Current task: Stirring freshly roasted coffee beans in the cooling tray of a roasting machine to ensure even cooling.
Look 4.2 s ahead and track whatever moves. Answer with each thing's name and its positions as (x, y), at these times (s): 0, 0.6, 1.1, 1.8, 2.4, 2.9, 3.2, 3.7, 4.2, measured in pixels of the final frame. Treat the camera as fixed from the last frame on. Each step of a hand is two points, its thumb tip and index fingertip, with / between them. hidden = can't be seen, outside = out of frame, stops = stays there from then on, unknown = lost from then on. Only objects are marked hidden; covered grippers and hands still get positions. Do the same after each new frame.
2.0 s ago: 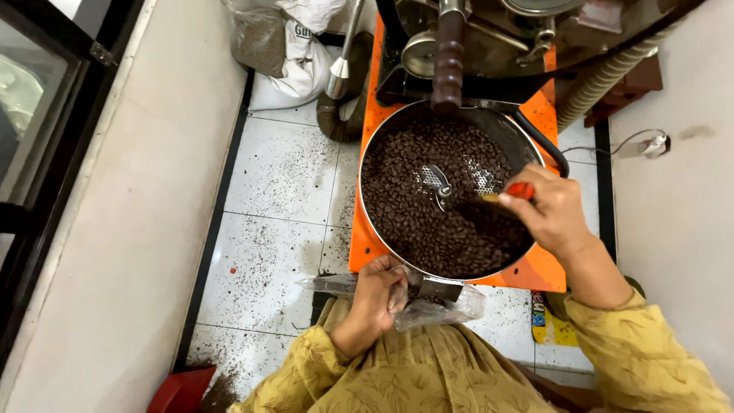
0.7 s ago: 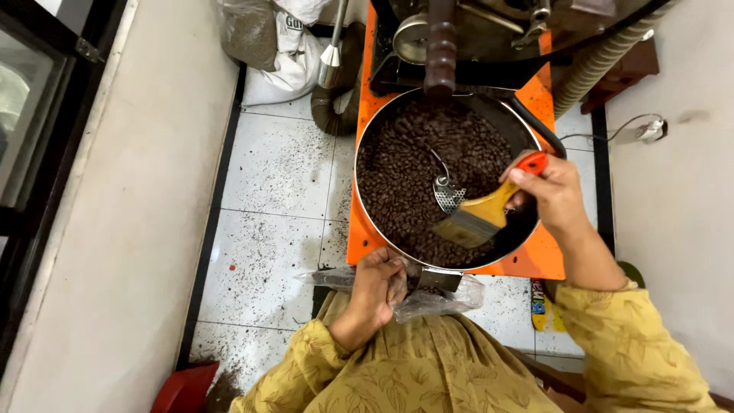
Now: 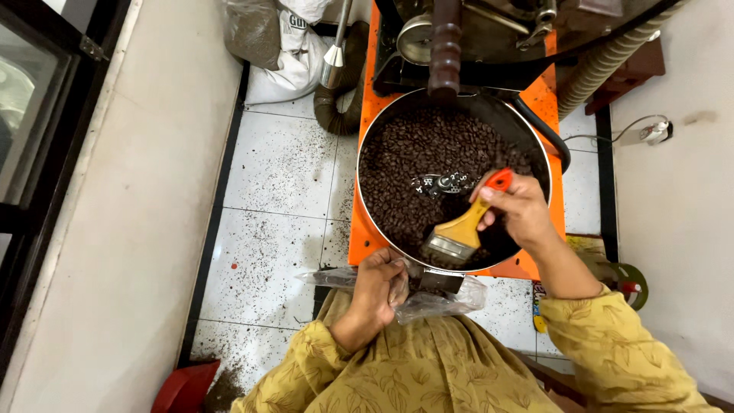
yellow brush with red-tipped handle: (468, 223) (488, 212) (466, 215) (473, 144) (498, 143) (513, 185) (493, 212) (480, 204) (481, 208)
right hand: (481, 192)/(476, 194) (519, 178)/(511, 181) (489, 194)/(481, 194) (492, 144)/(488, 139) (506, 148)/(513, 146) (525, 168)/(525, 171) (509, 193)/(504, 198) (505, 176)/(499, 177) (501, 174)/(498, 175)

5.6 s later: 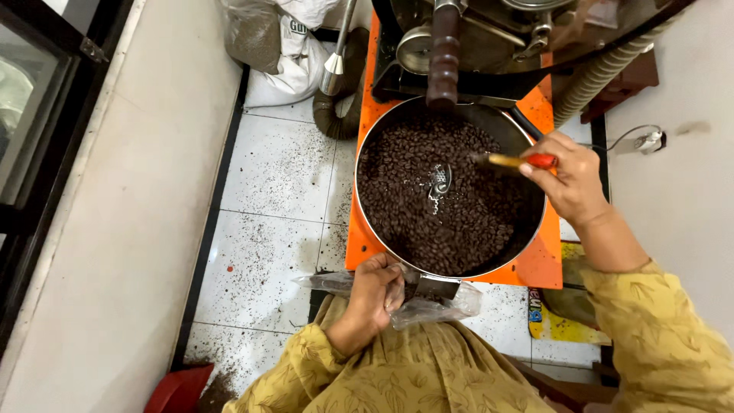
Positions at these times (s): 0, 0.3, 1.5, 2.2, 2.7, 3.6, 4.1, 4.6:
yellow brush with red-tipped handle: (509, 162) (501, 216) (476, 219) (420, 166) (499, 203) (470, 221) (450, 215) (436, 163)
right hand: (520, 163)/(525, 163) (519, 193)/(515, 196) (495, 195)/(488, 195) (421, 192)/(419, 194) (504, 188)/(507, 192) (488, 195)/(481, 198) (468, 212)/(461, 208) (436, 177)/(429, 162)

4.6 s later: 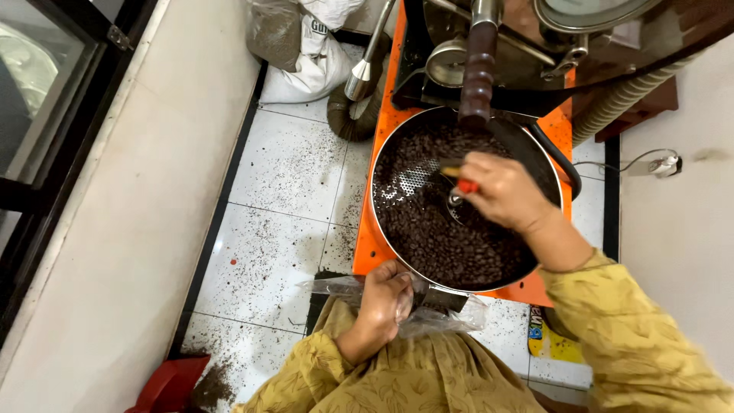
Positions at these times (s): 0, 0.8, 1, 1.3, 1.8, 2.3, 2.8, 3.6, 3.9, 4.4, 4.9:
yellow brush with red-tipped handle: (454, 174) (490, 236) (497, 228) (491, 233) (532, 221) (452, 235) (466, 176) (489, 234) (483, 239) stops
right hand: (453, 188)/(447, 173) (517, 216)/(507, 214) (520, 206)/(513, 204) (517, 209)/(509, 207) (546, 199)/(547, 203) (472, 247)/(461, 231) (461, 193)/(459, 178) (511, 214)/(503, 213) (507, 214)/(499, 216) (502, 218)/(494, 220) (510, 224)/(498, 223)

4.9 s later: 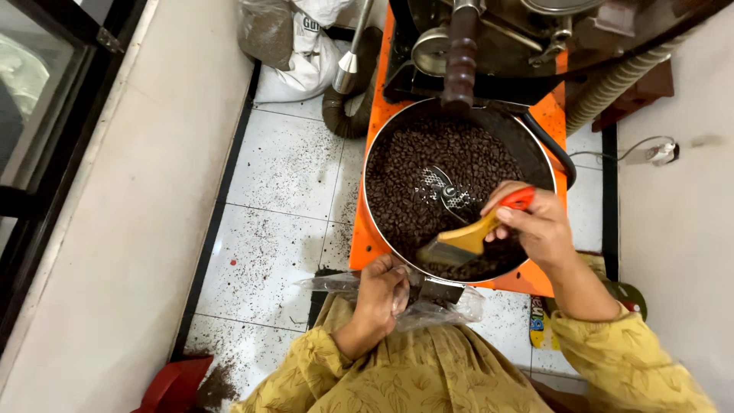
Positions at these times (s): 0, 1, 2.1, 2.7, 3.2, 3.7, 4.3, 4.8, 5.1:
yellow brush with red-tipped handle: (474, 232) (511, 203) (493, 213) (452, 229) (400, 200) (493, 190) (476, 223) (456, 216) (454, 241)
right hand: (498, 212)/(487, 212) (515, 189)/(524, 203) (515, 192)/(509, 191) (470, 221)/(462, 221) (404, 232)/(401, 217) (498, 187)/(509, 190) (505, 202)/(494, 201) (480, 206)/(472, 204) (468, 233)/(460, 234)

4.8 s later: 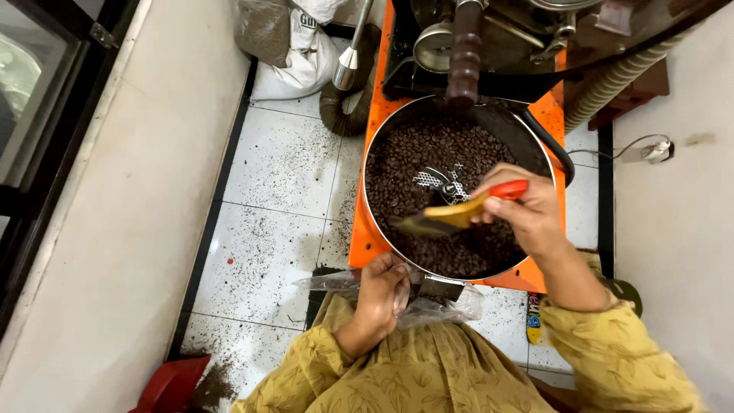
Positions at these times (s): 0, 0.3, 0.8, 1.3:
yellow brush with red-tipped handle: (460, 212) (458, 237) (409, 180) (517, 188)
right hand: (484, 202)/(476, 200) (472, 229)/(464, 230) (415, 208)/(410, 190) (527, 168)/(532, 184)

